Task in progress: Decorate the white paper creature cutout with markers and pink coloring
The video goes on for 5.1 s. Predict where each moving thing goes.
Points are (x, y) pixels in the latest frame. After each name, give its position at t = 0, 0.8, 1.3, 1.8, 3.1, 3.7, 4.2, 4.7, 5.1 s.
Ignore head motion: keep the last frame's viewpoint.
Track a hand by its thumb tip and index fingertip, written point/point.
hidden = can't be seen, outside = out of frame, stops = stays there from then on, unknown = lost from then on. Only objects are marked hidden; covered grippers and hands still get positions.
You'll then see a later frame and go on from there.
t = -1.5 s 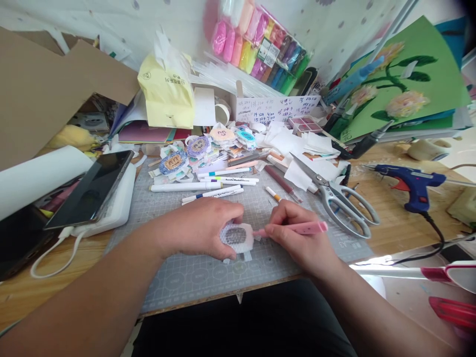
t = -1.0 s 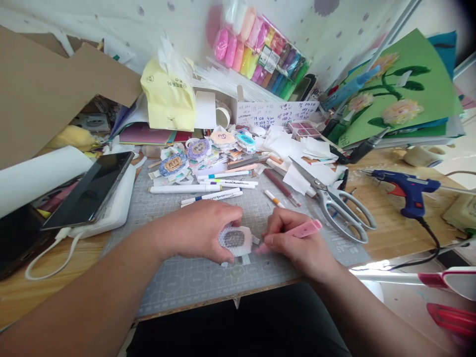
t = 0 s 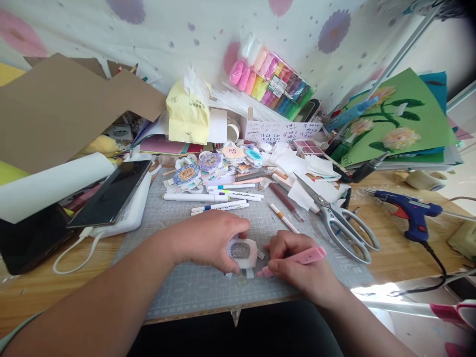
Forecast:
pink marker: (292, 263) (292, 253) (296, 250) (296, 251) (294, 254) (288, 246) (292, 248) (292, 252) (292, 248)
right hand: (268, 253)/(281, 261) (268, 253)/(281, 263) (271, 244)/(284, 256) stops

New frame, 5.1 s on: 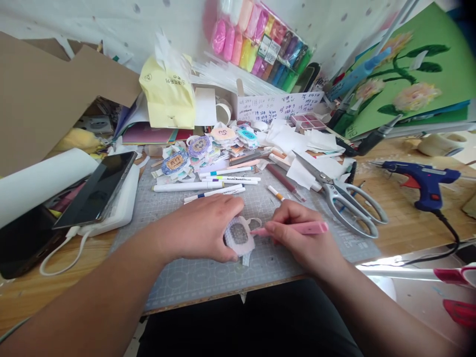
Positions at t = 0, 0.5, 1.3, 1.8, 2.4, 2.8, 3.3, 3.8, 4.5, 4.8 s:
pink marker: (290, 230) (290, 239) (295, 230) (289, 231) (285, 226) (310, 228) (290, 236) (293, 235) (289, 230) (293, 228)
left hand: (234, 256)/(233, 227) (234, 257)/(233, 227) (232, 254)/(235, 228) (231, 254)/(235, 229) (231, 253)/(237, 228) (219, 252)/(246, 235) (224, 257)/(243, 232) stops
right hand: (267, 227)/(282, 238) (265, 229)/(280, 240) (265, 221)/(279, 233) (262, 223)/(275, 234) (262, 224)/(275, 234) (296, 209)/(295, 232) (265, 234)/(283, 241) (266, 237)/(285, 243) (266, 228)/(283, 236) (269, 226)/(286, 235)

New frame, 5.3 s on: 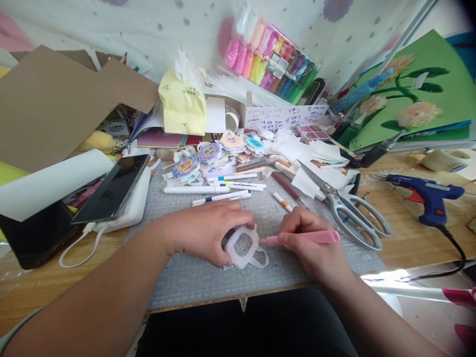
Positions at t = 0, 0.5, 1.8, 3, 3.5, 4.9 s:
white paper creature cutout: (243, 246) (246, 230) (247, 230) (248, 229) (248, 230) (243, 233)
pink marker: (300, 239) (302, 229) (297, 227) (298, 234) (301, 235) (293, 239)
left hand: (228, 259)/(249, 237) (230, 221)/(245, 194) (243, 241)/(252, 223) (242, 243)/(251, 222) (243, 241)/(252, 222) (241, 245)/(245, 227)
right hand: (276, 231)/(291, 240) (280, 222)/(293, 231) (276, 225)/(291, 235) (278, 226)/(290, 236) (280, 227)/(293, 237) (268, 230)/(281, 240)

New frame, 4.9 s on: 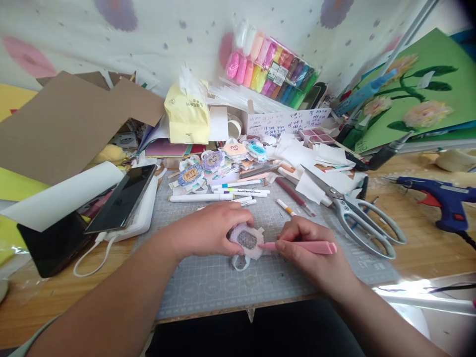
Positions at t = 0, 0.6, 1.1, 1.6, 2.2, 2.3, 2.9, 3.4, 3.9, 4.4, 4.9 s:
pink marker: (298, 247) (297, 238) (302, 237) (302, 237) (305, 247) (301, 235) (302, 246) (302, 241) (308, 244) (303, 236) (298, 243)
left hand: (246, 253)/(250, 235) (247, 251)/(251, 235) (245, 251)/(251, 236) (243, 252)/(252, 236) (244, 251)/(251, 236) (243, 251)/(251, 236) (243, 251)/(251, 236) (243, 252)/(252, 236) (239, 252)/(256, 237) (252, 272)/(244, 231) (244, 265)/(247, 234)
right hand: (273, 238)/(287, 248) (278, 236)/(290, 245) (280, 235)/(294, 244) (281, 235)/(293, 246) (282, 236)/(296, 247) (282, 234)/(295, 244) (281, 237)/(295, 247) (281, 236)/(294, 247) (286, 238)/(300, 247) (283, 229)/(295, 240) (274, 238)/(288, 245)

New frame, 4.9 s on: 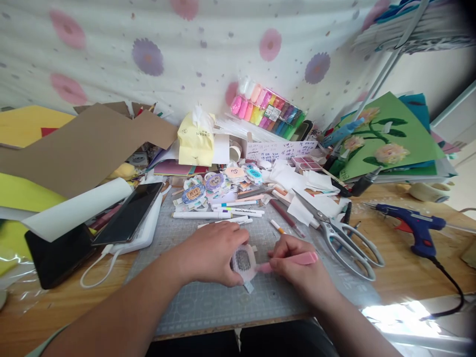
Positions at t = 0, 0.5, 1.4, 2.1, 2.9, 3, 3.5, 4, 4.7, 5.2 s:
pink marker: (288, 263) (284, 260) (290, 262) (281, 255) (278, 255) (284, 260) (289, 261) (290, 259) (291, 259) (289, 254)
right hand: (267, 257)/(280, 264) (266, 255)/(278, 262) (268, 255)/(281, 263) (268, 252)/(278, 260) (264, 252)/(275, 260) (264, 252)/(276, 261) (271, 253)/(282, 262) (270, 254)/(281, 263) (271, 251)/(281, 261) (270, 248)/(280, 257)

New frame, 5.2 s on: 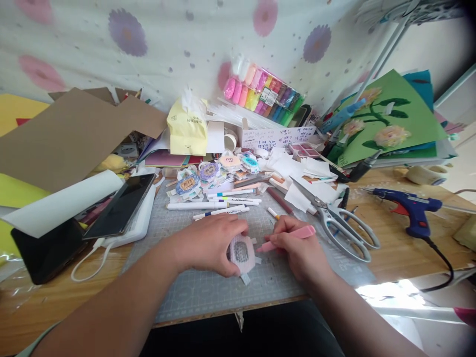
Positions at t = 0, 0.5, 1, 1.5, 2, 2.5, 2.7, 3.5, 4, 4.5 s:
pink marker: (286, 239) (286, 251) (289, 249) (286, 247) (284, 250) (282, 245) (281, 242) (284, 241) (285, 242) (289, 254)
right hand: (267, 234)/(277, 243) (269, 245)/(280, 253) (270, 248)/(280, 255) (269, 247)/(279, 255) (267, 247)/(277, 254) (267, 240)/(277, 248) (267, 239)/(279, 247) (266, 236)/(276, 246) (267, 235)/(278, 246) (269, 252)/(280, 261)

